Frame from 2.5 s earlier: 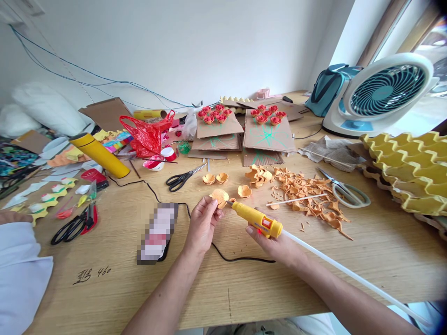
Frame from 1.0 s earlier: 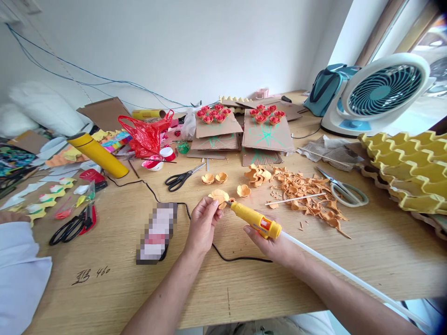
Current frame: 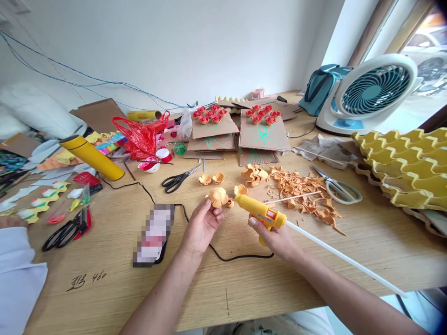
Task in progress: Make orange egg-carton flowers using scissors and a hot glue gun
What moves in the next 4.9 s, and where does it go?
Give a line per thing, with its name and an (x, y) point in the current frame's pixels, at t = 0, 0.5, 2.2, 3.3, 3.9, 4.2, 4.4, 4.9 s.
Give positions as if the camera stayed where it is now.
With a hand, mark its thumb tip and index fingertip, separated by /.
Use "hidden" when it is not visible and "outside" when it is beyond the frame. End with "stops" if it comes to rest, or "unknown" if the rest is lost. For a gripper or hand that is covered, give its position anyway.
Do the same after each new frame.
yellow hot glue gun with glue stick: (256, 217) (259, 216) (260, 216) (254, 200) (237, 189) (239, 189) (239, 189) (244, 190)
orange egg-carton flower cup: (218, 197) (218, 197) (219, 196) (260, 247) (244, 227) (248, 228) stops
left hand: (211, 199)/(213, 200) (214, 200)/(215, 202) (215, 200)/(215, 201) (250, 242)/(250, 247) (235, 226)/(237, 229) (239, 228)/(239, 231) (239, 229)/(241, 232) (240, 228)/(243, 230)

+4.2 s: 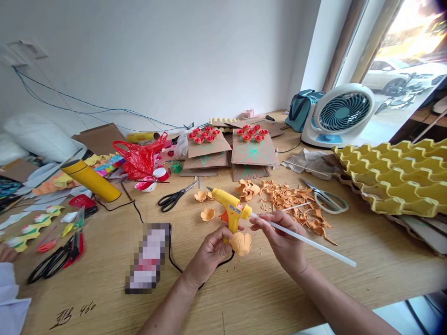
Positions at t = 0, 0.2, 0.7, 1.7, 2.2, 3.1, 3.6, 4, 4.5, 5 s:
yellow hot glue gun with glue stick: (231, 205) (232, 205) (236, 206) (247, 215) (246, 223) (247, 221) stops
orange egg-carton flower cup: (241, 244) (242, 244) (242, 242) (208, 211) (207, 211) (207, 213) (208, 211) stops
left hand: (232, 244)/(233, 247) (232, 245)/(235, 248) (233, 244)/(237, 246) (204, 216)/(202, 219) (202, 216)/(201, 219) (203, 216)/(202, 220) (202, 217)/(202, 218) (203, 217)/(203, 218) (204, 218)/(205, 217) (206, 218)/(207, 217)
right hand: (256, 221)/(260, 222) (256, 222)/(259, 222) (250, 222)/(253, 207) (248, 224)/(236, 230) (245, 232)/(238, 239) (246, 231)/(241, 240) (247, 230)/(243, 241) (249, 228)/(245, 241) (249, 228)/(247, 242) (249, 227)/(249, 243)

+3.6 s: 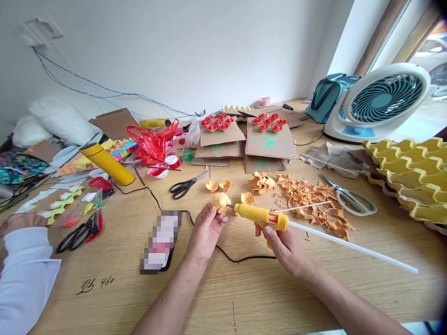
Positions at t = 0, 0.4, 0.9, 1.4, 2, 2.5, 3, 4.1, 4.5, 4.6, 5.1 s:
yellow hot glue gun with glue stick: (263, 216) (265, 215) (266, 215) (266, 214) (265, 214) (266, 214) (264, 213) (261, 214) (267, 205) (267, 205) (272, 202)
orange egg-carton flower cup: (221, 202) (222, 201) (222, 202) (223, 202) (222, 201) (222, 202) (221, 200) (217, 199) (209, 194) (208, 193) (215, 198)
left hand: (216, 207)/(215, 208) (217, 208)/(216, 209) (218, 208)/(218, 207) (219, 208)/(220, 208) (219, 208)/(220, 208) (218, 208)/(219, 206) (217, 207)/(217, 206) (212, 204)/(212, 207) (206, 200)/(206, 201) (207, 201)/(207, 202) (214, 206)/(217, 208)
right hand: (264, 226)/(257, 236) (266, 223)/(259, 235) (266, 223)/(261, 237) (266, 223)/(263, 238) (267, 223)/(264, 237) (267, 223)/(264, 237) (265, 222)/(264, 237) (262, 221)/(259, 235) (271, 204)/(260, 209) (270, 204)/(261, 208) (272, 206)/(265, 205)

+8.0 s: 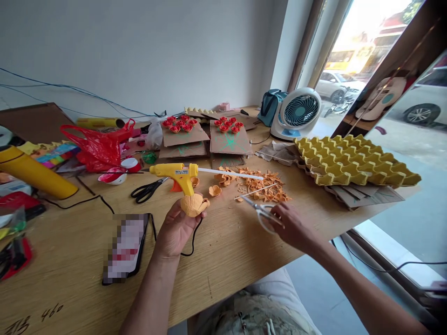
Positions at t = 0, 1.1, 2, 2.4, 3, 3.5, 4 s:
yellow hot glue gun with glue stick: (180, 174) (218, 185) (223, 192) (227, 198) (227, 192) (232, 196) (232, 198)
orange egg-carton flower cup: (194, 205) (226, 214) (230, 215) (234, 219) (225, 226) (232, 230) (231, 220)
white-handled scissors: (265, 215) (242, 206) (216, 198) (216, 198) (230, 210) (237, 215) (236, 210)
left hand: (188, 211)/(192, 200) (219, 220)/(221, 215) (223, 217)/(227, 214) (227, 221)/(228, 219) (216, 225)/(217, 225) (223, 229)/(223, 230) (224, 220)/(224, 219)
right hand: (271, 217)/(272, 217) (245, 212)/(242, 207) (232, 200)/(228, 208) (239, 227)/(232, 228) (235, 215)/(234, 212) (246, 223)/(245, 221) (249, 252)/(240, 239)

